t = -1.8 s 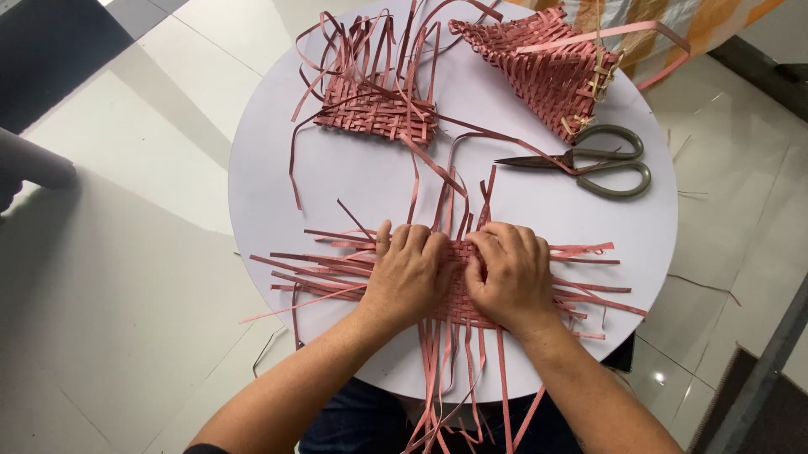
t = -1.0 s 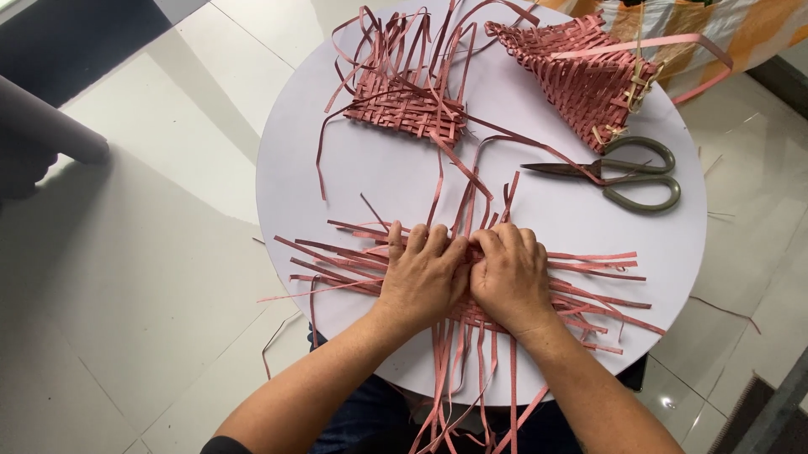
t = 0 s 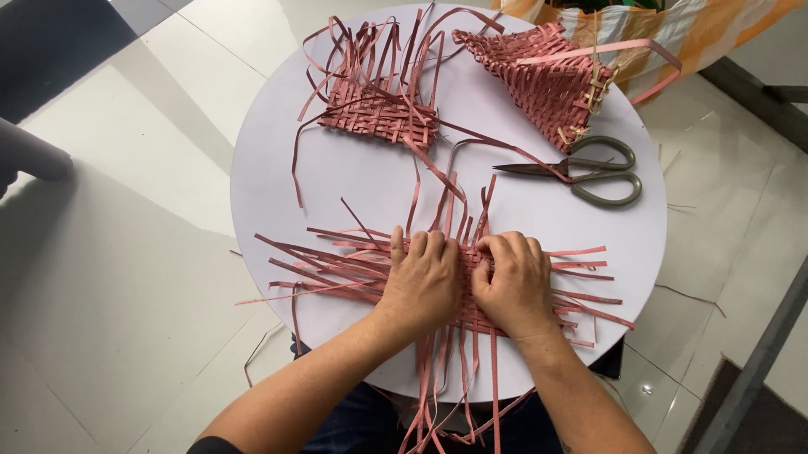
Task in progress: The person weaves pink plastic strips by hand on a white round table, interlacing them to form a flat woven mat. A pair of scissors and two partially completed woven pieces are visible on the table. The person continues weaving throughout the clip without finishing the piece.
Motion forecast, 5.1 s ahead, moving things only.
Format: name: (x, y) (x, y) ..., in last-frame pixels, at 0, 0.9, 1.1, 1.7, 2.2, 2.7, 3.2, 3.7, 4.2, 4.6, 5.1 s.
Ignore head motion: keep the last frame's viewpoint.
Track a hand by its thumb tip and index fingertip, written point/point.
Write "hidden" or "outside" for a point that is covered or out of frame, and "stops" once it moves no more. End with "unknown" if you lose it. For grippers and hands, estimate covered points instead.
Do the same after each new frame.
flat pink woven mat: (465, 288) (453, 289) (446, 291) stops
left hand: (451, 283)/(449, 261) (479, 334)/(451, 316) (457, 340)/(419, 308) (449, 321)/(401, 299) (443, 317)/(401, 302) (438, 325)/(404, 311) (425, 334)/(395, 334) (430, 336)/(395, 340) (439, 338)/(399, 332) (443, 340)/(402, 333) (438, 341)/(405, 317)
right hand: (487, 269)/(482, 253) (427, 250)/(402, 244) (423, 254)/(405, 241) (425, 260)/(406, 254) (428, 259)/(412, 254) (431, 259)/(422, 256) (426, 273)/(420, 275) (423, 285)/(416, 285) (432, 284)/(424, 285) (429, 280)/(425, 286) (446, 256)/(426, 246)

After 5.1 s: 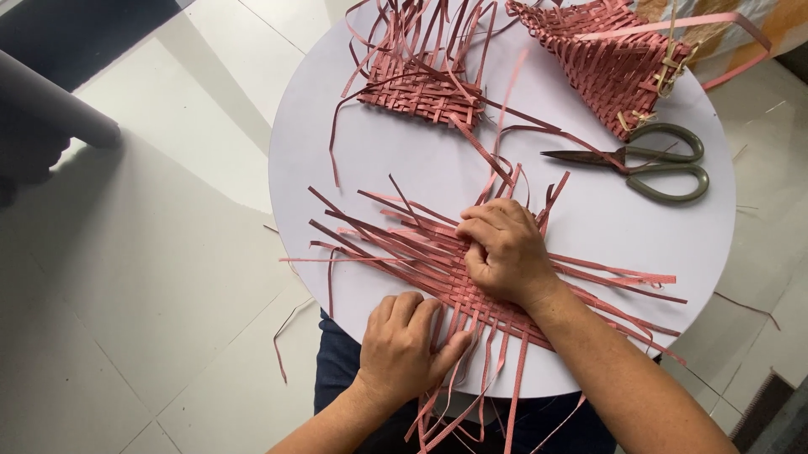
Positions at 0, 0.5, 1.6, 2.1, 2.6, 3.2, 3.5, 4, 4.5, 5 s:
flat pink woven mat: (480, 281) (480, 280) (500, 293) (498, 276) (509, 285) (517, 283) (513, 282) (508, 285) (516, 289) (518, 285)
left hand: (468, 332)/(435, 305) (460, 326)/(433, 317) (454, 290)/(463, 289) (450, 285)/(455, 276) (511, 292)/(533, 260) (514, 293)/(513, 258) (518, 287)/(516, 258) (518, 288)/(515, 257) (531, 279)/(519, 257) (530, 276)/(524, 250)
right hand: (481, 245)/(461, 233) (461, 237)/(463, 238) (508, 250)/(499, 244) (515, 254)/(511, 244) (512, 345)/(536, 270) (542, 267)/(540, 238) (542, 268)/(538, 243) (544, 270)/(543, 249) (797, 371)/outside (618, 338)/(662, 348)

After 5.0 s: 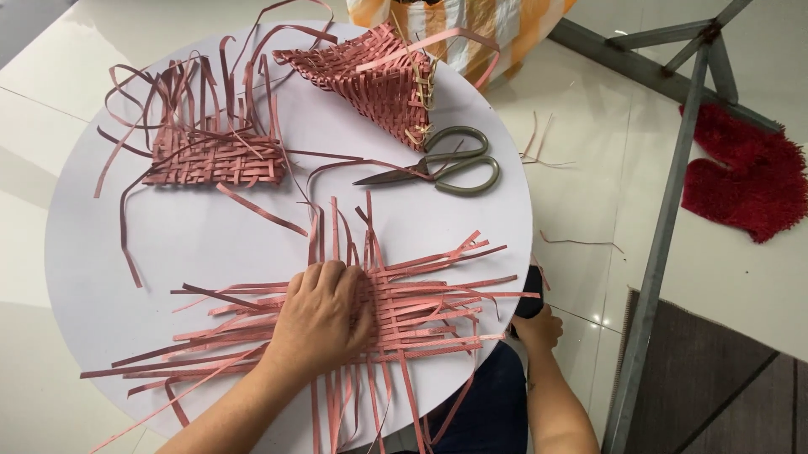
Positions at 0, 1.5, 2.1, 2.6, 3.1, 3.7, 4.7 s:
left hand: (368, 305)/(357, 281) (374, 299)/(360, 270) (365, 302)/(352, 285) (364, 308)/(349, 280) (363, 311)/(347, 291) (367, 305)/(353, 285) (379, 315)/(373, 278)
right hand: (503, 312)/(541, 305) (535, 297)/(530, 286) (534, 250)/(562, 243) unknown

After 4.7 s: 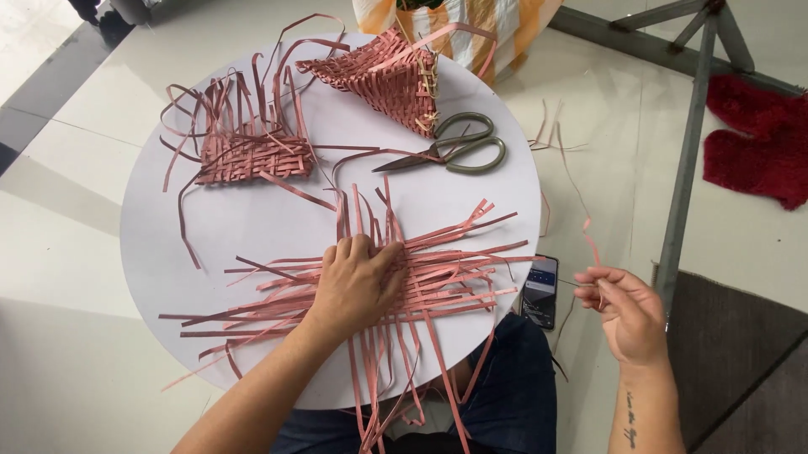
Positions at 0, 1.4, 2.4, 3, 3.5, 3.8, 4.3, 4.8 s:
flat pink woven mat: (385, 288) (396, 273) (391, 273) (393, 273) (398, 271) (394, 270) stops
long pink plastic strip: hidden hidden hidden (442, 220) (429, 215) (423, 219) (428, 212) (437, 213)
left hand: (405, 272)/(398, 243) (422, 258)/(401, 234) (393, 251)/(397, 238) (389, 242)/(387, 207) (393, 238)/(387, 208) (393, 238)/(380, 208) (388, 232)/(393, 219) (391, 232)/(389, 217)
right hand: (605, 283)/(588, 273) (513, 230)/(519, 232) unknown

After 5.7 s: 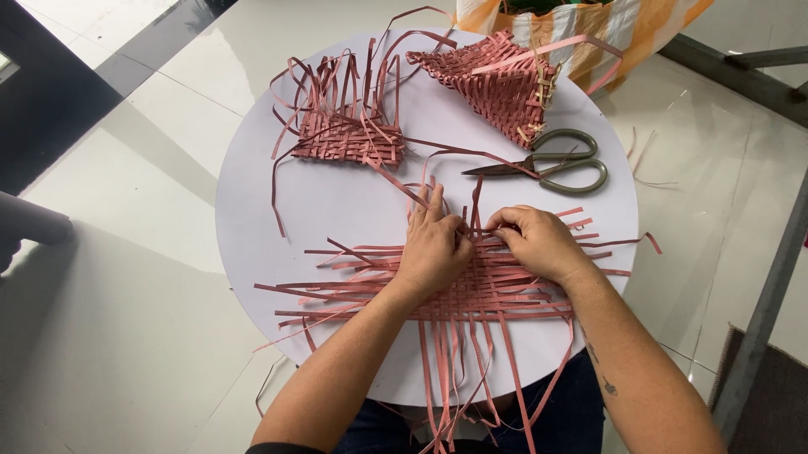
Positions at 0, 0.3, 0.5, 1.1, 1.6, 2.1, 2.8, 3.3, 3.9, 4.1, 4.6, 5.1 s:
left hand: (465, 242)/(465, 232) (464, 242)/(466, 235) (464, 242)/(467, 234) (464, 243)/(468, 237) (464, 242)/(470, 232) (461, 240)/(461, 234) (446, 236)/(458, 214) (449, 227)/(458, 220) (452, 228)/(451, 229) (450, 235)/(447, 234) (447, 240)/(451, 236) (445, 236)/(443, 235)
right hand: (500, 231)/(488, 231) (502, 231)/(489, 233) (501, 232)/(489, 235) (498, 235)/(487, 240) (493, 236)/(486, 238) (499, 240)/(498, 232) (490, 233)/(485, 222) (473, 238)/(464, 229) (468, 237)/(463, 233) (469, 235)/(464, 234) (468, 234)/(464, 234) (466, 241)/(462, 234)

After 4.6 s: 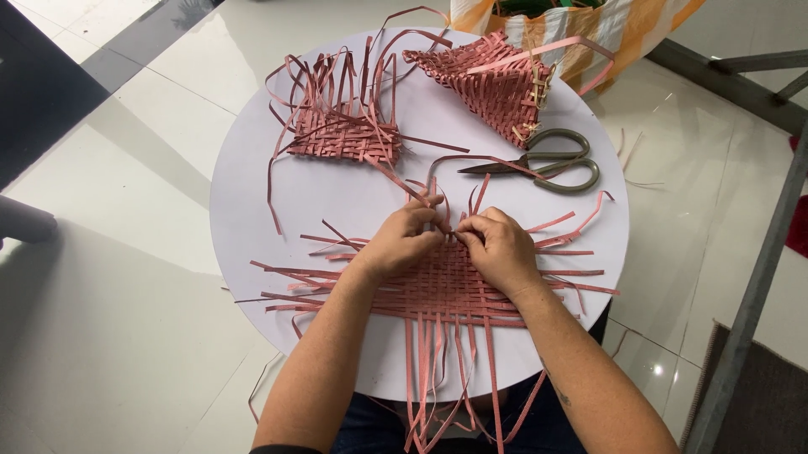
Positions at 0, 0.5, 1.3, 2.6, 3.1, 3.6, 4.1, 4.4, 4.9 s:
long pink plastic strip: (505, 240) (503, 237) (499, 243) (491, 244) (490, 244) (486, 245) (488, 245) (488, 245) (471, 240)
left hand: (442, 239)/(446, 236) (439, 235)/(437, 234) (432, 220)/(426, 219) (433, 197)/(411, 177) (436, 223)/(430, 214) (414, 247)/(422, 238) (417, 237)/(423, 229) (420, 239)/(421, 235) (389, 238)/(390, 242)

